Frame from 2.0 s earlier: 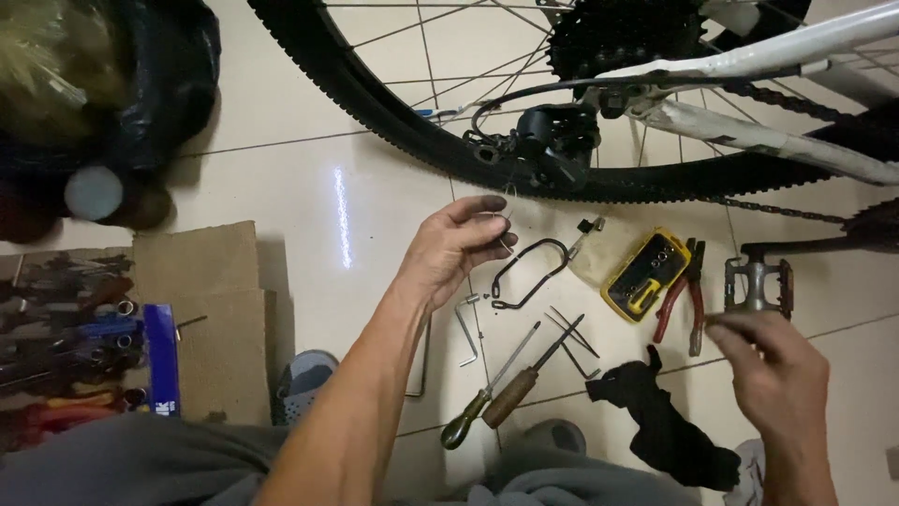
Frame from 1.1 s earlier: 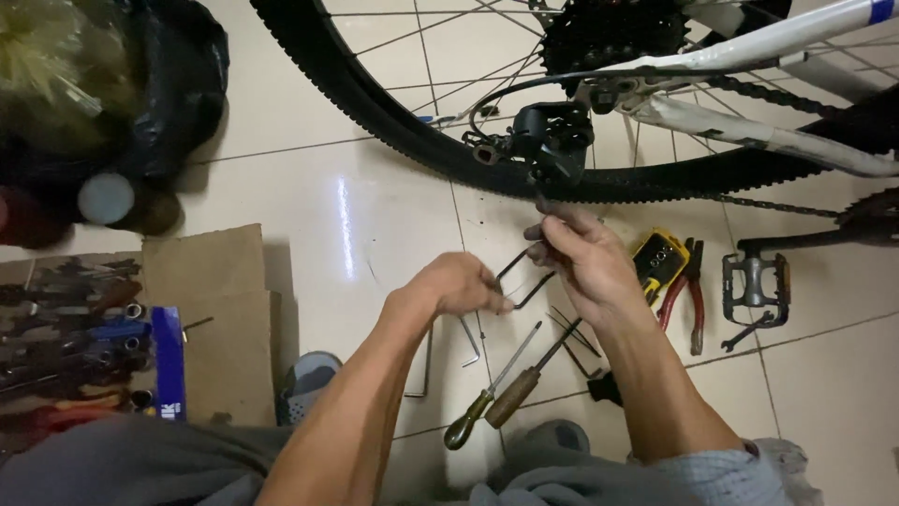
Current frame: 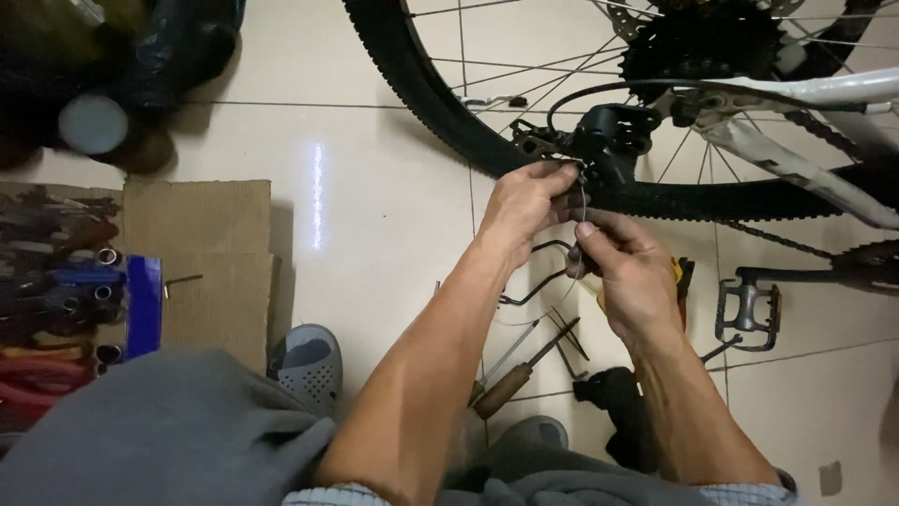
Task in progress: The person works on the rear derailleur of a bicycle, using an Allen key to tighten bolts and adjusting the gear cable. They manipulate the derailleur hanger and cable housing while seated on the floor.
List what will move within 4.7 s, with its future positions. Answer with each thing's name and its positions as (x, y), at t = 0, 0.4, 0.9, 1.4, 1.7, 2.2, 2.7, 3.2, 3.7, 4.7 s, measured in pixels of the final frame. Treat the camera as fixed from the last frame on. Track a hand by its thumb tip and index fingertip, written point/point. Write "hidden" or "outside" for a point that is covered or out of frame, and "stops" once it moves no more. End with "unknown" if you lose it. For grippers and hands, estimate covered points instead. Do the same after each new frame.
thin steel gear cable: (583, 222) (579, 228) (581, 213) (576, 225) (574, 230) stops
left hand: (581, 166)/(575, 163) (581, 178)/(579, 171) (586, 176)/(579, 170) (587, 175)/(584, 167) (582, 173)/(578, 164) (583, 170)/(559, 150) (594, 170)/(561, 151) (586, 166)/(564, 155) (586, 169)/(565, 159) (584, 173)/(570, 160)
right hand: (578, 224)/(579, 210) (584, 260)/(582, 243) (587, 217)/(579, 218) (574, 180)/(584, 195) (571, 179)/(585, 193) (572, 178)/(588, 192) (571, 176)/(587, 196) (572, 177)/(579, 184) (573, 181)/(584, 190) (571, 203)/(573, 203)

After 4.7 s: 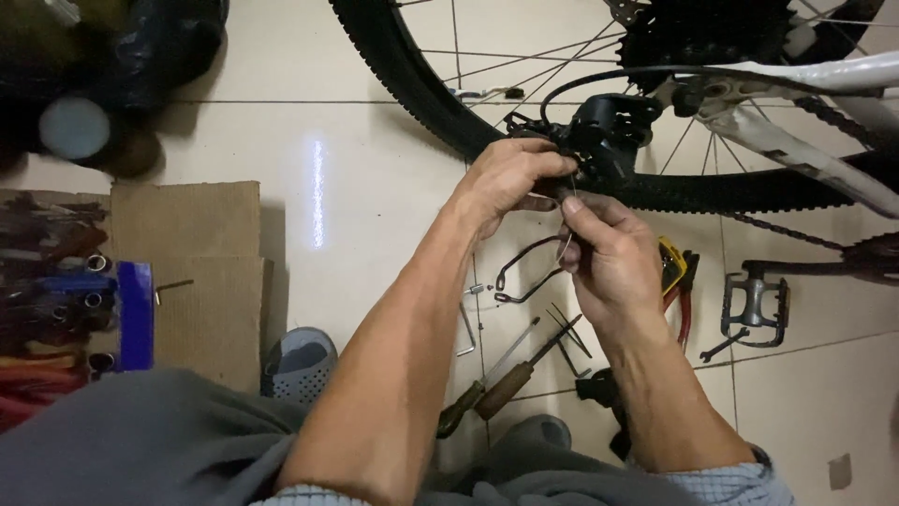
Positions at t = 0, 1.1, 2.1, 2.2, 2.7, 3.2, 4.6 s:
thin steel gear cable: (570, 232) (551, 205) (543, 202) (539, 199) (555, 208) (552, 214) (580, 217)
right hand: (566, 198)/(568, 198) (574, 182)/(571, 184) (559, 178)/(559, 184) (555, 175)/(556, 183) (572, 177)/(566, 184) (573, 190)/(562, 197) (574, 172)/(572, 179)

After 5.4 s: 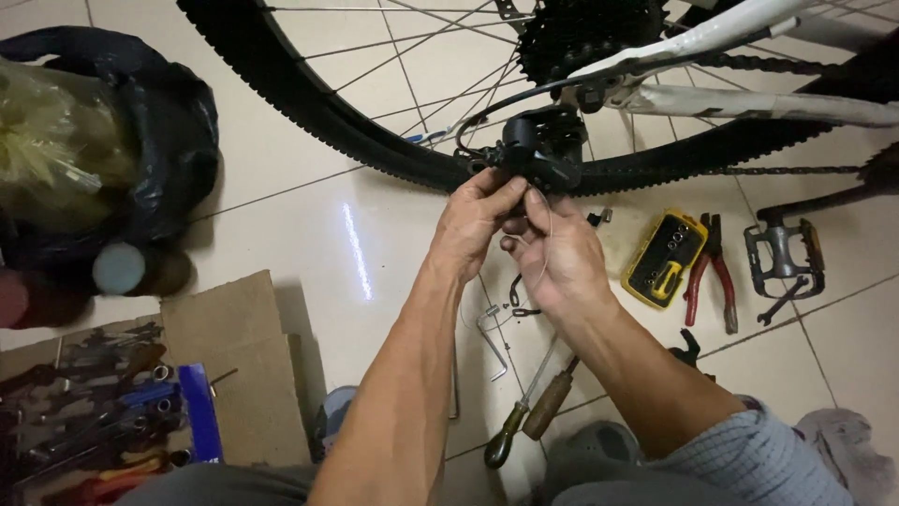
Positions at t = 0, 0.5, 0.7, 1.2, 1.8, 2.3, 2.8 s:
thin steel gear cable: (548, 229) (529, 226) (546, 216) (549, 228) (548, 217) hidden hidden
right hand: (525, 189)/(532, 194) (526, 189)/(526, 194) (522, 213)/(520, 219) (497, 358)/(503, 349) (544, 234)/(542, 221) (534, 205)/(530, 194) (524, 212)/(520, 215)

